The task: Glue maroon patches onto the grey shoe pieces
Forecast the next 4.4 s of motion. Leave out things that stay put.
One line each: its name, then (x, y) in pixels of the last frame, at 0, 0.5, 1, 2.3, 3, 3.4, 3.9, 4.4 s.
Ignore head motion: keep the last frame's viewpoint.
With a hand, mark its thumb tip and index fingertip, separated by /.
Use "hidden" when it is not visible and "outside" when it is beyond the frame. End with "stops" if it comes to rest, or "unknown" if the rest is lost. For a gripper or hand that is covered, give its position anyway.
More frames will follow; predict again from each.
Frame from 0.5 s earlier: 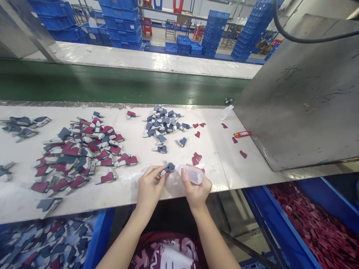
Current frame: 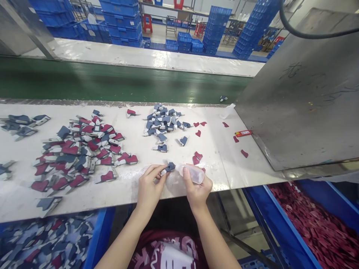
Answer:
clear plastic glue bottle: (194, 174) (196, 175) (198, 177) (190, 176) (219, 158) stops
grey shoe piece: (168, 168) (170, 168) (170, 168) (169, 168) (166, 167) (167, 171) (171, 179) (171, 179)
maroon patch: (201, 170) (201, 170) (201, 170) (201, 170) (201, 170) (199, 168) (172, 181) hidden
left hand: (167, 172)/(169, 167) (168, 172)/(169, 167) (167, 172)/(169, 167) (167, 173)/(169, 167) (166, 171)/(164, 167) (167, 175)/(164, 168) (171, 184)/(170, 173) (171, 184)/(168, 175)
right hand: (185, 170)/(186, 166) (189, 170)/(189, 167) (192, 172)/(192, 170) (184, 173)/(184, 170) (212, 161)/(227, 161) (199, 170)/(198, 170) (180, 178)/(178, 176) (180, 182)/(176, 184)

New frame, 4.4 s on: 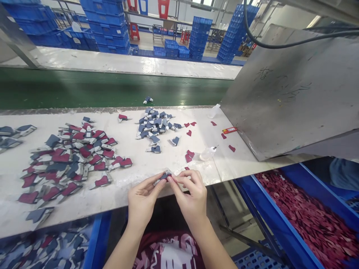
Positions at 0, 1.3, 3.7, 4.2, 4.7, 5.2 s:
clear plastic glue bottle: (207, 155) (207, 155) (212, 157) (211, 171) (189, 179) (188, 178)
grey shoe piece: (148, 99) (148, 99) (98, 93) (162, 172) stops
left hand: (165, 181)/(163, 174) (157, 180)/(160, 176) (104, 94)/(102, 100) (154, 170)/(158, 170) (161, 177)/(159, 176) (161, 176)/(160, 175)
right hand: (173, 179)/(170, 180) (163, 178)/(162, 175) (198, 158)/(212, 148) (207, 168)/(205, 163) (183, 176)/(184, 172) (183, 175)/(182, 171)

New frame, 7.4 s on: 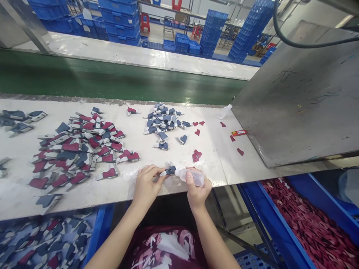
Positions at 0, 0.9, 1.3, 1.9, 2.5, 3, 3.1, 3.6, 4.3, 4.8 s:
clear plastic glue bottle: (192, 176) (221, 169) (221, 160) stops
grey shoe piece: (169, 171) (170, 171) (167, 169) (172, 175) (176, 179) (176, 180) (176, 180) (178, 180) (179, 185) (177, 183)
maroon patch: (195, 169) (195, 169) (195, 169) (196, 183) (181, 183) (178, 183) (179, 182) (183, 184) hidden hidden
left hand: (166, 173)/(166, 173) (168, 173)/(166, 171) (165, 172)/(163, 168) (170, 177)/(168, 174) (170, 186)/(175, 182) (179, 186)/(176, 177) (179, 185)/(176, 177) (178, 185)/(177, 177) (181, 189)/(179, 181) (173, 188)/(176, 181)
right hand: (187, 173)/(186, 170) (215, 164)/(218, 163) (214, 159)/(234, 159) (200, 191)/(195, 187) (186, 181)/(184, 184) (185, 183)/(181, 180) (184, 183)/(181, 181) (185, 185)/(182, 172) (186, 188)/(185, 178) (179, 185)/(180, 178)

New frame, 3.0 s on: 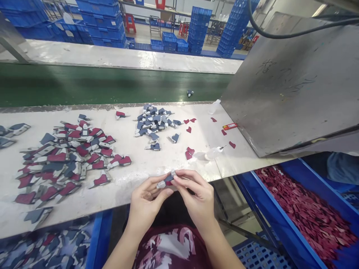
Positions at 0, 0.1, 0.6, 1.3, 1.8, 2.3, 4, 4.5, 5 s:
grey shoe piece: (190, 93) (190, 93) (190, 93) (190, 93) (190, 93) (190, 93) (190, 93) (114, 88) (118, 91)
left hand: (171, 186)/(168, 177) (171, 184)/(168, 177) (170, 185)/(169, 177) (172, 188)/(171, 180) (166, 189)/(168, 181) (166, 186)/(167, 175) (20, 126)/(21, 116) (118, 97)/(109, 90) (122, 92)/(118, 92)
right hand: (177, 182)/(171, 179) (176, 182)/(171, 181) (177, 184)/(173, 171) (177, 187)/(175, 177) (171, 185)/(172, 178) (173, 177)/(171, 172) (196, 163)/(197, 160) (199, 155)/(204, 146) (202, 153)/(221, 147)

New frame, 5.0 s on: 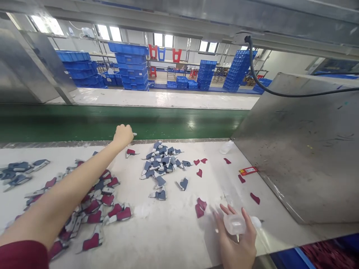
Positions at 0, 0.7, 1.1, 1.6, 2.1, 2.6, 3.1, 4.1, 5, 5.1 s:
clear plastic glue bottle: (240, 223) (213, 256) (194, 250) (194, 252) (198, 258) (189, 261) (184, 260) (191, 267) (237, 219) (239, 219)
grey shoe piece: (134, 134) (164, 228) (165, 227) (166, 227) (166, 228) (167, 226) (167, 226) (166, 227) (160, 227) (160, 227)
left hand: (138, 131)/(133, 131) (163, 242)/(162, 227) (161, 239)/(162, 230) (161, 239)/(162, 230) (162, 239)/(162, 229) (158, 237)/(162, 229) (160, 237)/(162, 229) (161, 238)/(162, 229) (161, 240)/(159, 230) (161, 241)/(159, 231)
right hand: (218, 214)/(243, 207) (198, 243)/(201, 232) (181, 240)/(183, 231) (181, 239)/(182, 232) (187, 242)/(187, 235) (180, 246)/(181, 236) (175, 243)/(177, 235) (185, 245)/(184, 240) (227, 206)/(246, 204) (228, 207)/(243, 202)

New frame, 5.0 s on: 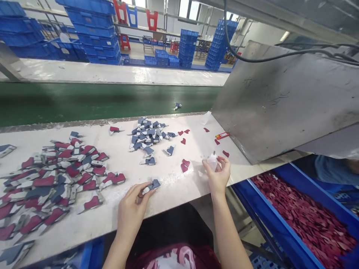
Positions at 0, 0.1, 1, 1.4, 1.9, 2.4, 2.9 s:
grey shoe piece: (153, 185) (153, 185) (149, 185) (153, 185) (152, 187) (154, 192) (153, 194)
maroon patch: (184, 168) (184, 168) (180, 168) (155, 186) (155, 187) (157, 196) hidden
left hand: (154, 189)/(151, 185) (154, 190)/(151, 186) (148, 189)/(145, 180) (150, 192)/(147, 181) (153, 192)/(150, 184) (155, 198)/(154, 189) (151, 200)/(153, 193)
right hand: (204, 160)/(218, 156) (205, 160)/(216, 156) (180, 170)/(179, 171) (157, 188)/(157, 184) (157, 191)/(154, 190) (160, 192)/(155, 188) (157, 197)/(152, 191)

